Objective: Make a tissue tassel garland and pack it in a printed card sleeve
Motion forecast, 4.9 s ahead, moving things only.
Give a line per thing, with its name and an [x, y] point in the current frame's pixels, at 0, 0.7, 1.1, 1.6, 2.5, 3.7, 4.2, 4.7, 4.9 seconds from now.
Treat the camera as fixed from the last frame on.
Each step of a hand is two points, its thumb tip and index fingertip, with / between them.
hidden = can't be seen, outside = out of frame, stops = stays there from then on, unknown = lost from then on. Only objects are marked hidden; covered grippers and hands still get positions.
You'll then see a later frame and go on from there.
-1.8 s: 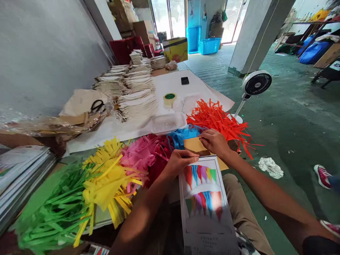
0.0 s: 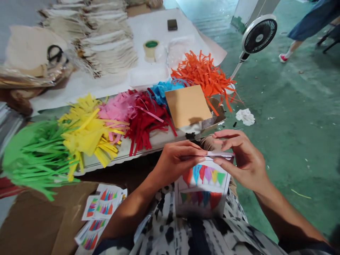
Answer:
left hand: [206, 159]/[210, 156] [208, 159]/[214, 157] [207, 157]/[214, 157] [212, 163]/[212, 160] [204, 172]/[206, 158] [223, 143]/[229, 137] [151, 144]/[157, 142] outside outside
right hand: [215, 159]/[221, 154] [213, 161]/[215, 161] [213, 160]/[216, 159] [214, 162]/[218, 151] [223, 171]/[220, 154] unknown

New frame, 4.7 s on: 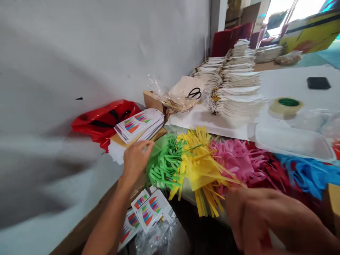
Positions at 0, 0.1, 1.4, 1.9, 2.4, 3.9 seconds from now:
brown cardboard square: [335, 205] [338, 208] outside [270, 163] [223, 126] [223, 126]
left hand: [153, 145]/[154, 143] [143, 133]/[139, 125] outside unknown
right hand: outside/[243, 248] [212, 221]/[219, 219] outside outside outside outside

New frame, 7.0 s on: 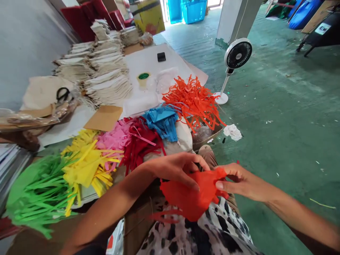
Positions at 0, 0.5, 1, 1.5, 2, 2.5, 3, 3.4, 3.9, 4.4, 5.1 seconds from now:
orange fringed tissue tassel: [194, 193] [187, 152] [190, 147] [188, 146] [189, 147] [190, 142] [191, 142] [184, 146] [191, 148] [188, 148] [192, 146]
left hand: [203, 196]/[209, 175] [178, 143]/[181, 135] [190, 158]/[196, 148] [181, 152]/[182, 153] [180, 147]/[178, 151] [188, 148]/[194, 144] [189, 155]/[196, 151] [163, 152]/[169, 152] [189, 155]/[189, 152] [181, 149]/[178, 152] [187, 152]/[192, 150]
right hand: [218, 187]/[217, 191] [199, 143]/[203, 140] [205, 150]/[202, 132] [201, 148]/[201, 150] [199, 143]/[203, 145] [198, 143]/[203, 145] [208, 156]/[198, 146] [202, 153]/[198, 151] [202, 147]/[201, 147] [199, 144]/[203, 146] [211, 149]/[201, 149]

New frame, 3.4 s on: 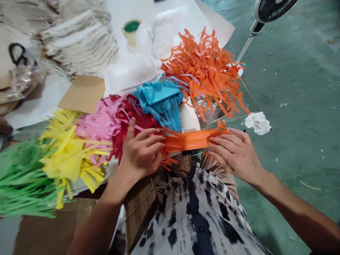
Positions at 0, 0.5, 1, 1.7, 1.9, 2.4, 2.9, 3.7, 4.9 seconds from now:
orange fringed tissue tassel: [190, 140] [199, 142] [196, 141] [201, 140] [203, 141] [189, 145] [199, 145] [199, 145] [201, 144]
left hand: [163, 148]/[170, 148] [196, 152]/[197, 147] [186, 143]/[182, 146] [194, 148]/[201, 146] [193, 151]/[201, 147] [181, 154]/[181, 150] [193, 148]/[189, 149] [186, 147]/[193, 148] [193, 143]/[189, 144]
right hand: [213, 150]/[208, 147] [214, 143]/[213, 142] [210, 137]/[214, 139] [227, 146]/[214, 145] [236, 147]/[229, 146] [215, 148]/[207, 148] [216, 146]/[217, 145] [217, 147]/[209, 148] [214, 143]/[217, 143]

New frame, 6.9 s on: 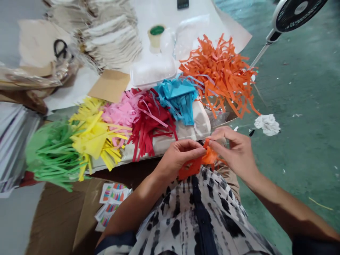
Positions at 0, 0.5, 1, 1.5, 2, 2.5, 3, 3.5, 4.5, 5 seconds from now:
orange fringed tissue tassel: [199, 159] [186, 153] [164, 146] [154, 141] [154, 149] [160, 146] [160, 149] [157, 144] [168, 138] [172, 138]
left hand: [207, 150]/[202, 152] [193, 138]/[189, 143] [168, 126]/[165, 124] [155, 123]/[156, 126] [155, 129]/[156, 128] [166, 137]/[167, 138] [166, 127]/[166, 127] [162, 117]/[164, 118] [180, 131]/[180, 131] [183, 134]/[174, 127]
right hand: [209, 140]/[209, 143] [192, 131]/[192, 134] [164, 76]/[166, 82] [163, 80]/[163, 73] [152, 73]/[151, 73] [167, 133]/[168, 134] [163, 85]/[166, 86] [160, 65]/[160, 61] [179, 129]/[181, 128] [183, 130]/[186, 130]

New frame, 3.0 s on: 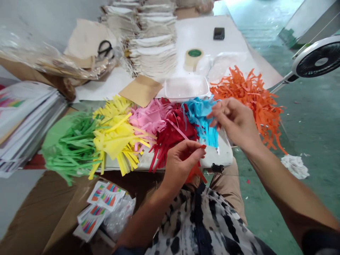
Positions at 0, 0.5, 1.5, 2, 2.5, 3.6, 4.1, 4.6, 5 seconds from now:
orange fringed tissue tassel: [195, 170] [191, 164] [204, 160] [206, 160] [214, 163] outside [285, 111] hidden hidden
left hand: [205, 149]/[204, 149] [203, 138]/[201, 138] [218, 156]/[218, 156] [222, 161]/[210, 150] [229, 163]/[225, 158] [247, 122]/[258, 118] [242, 113]/[247, 110] unknown
right hand: [211, 109]/[211, 108] [202, 86]/[201, 82] [218, 155]/[220, 153] [220, 155]/[221, 155] [230, 159]/[229, 160] outside [275, 124]/[266, 118] [243, 121]/[239, 122] [240, 111]/[238, 114]

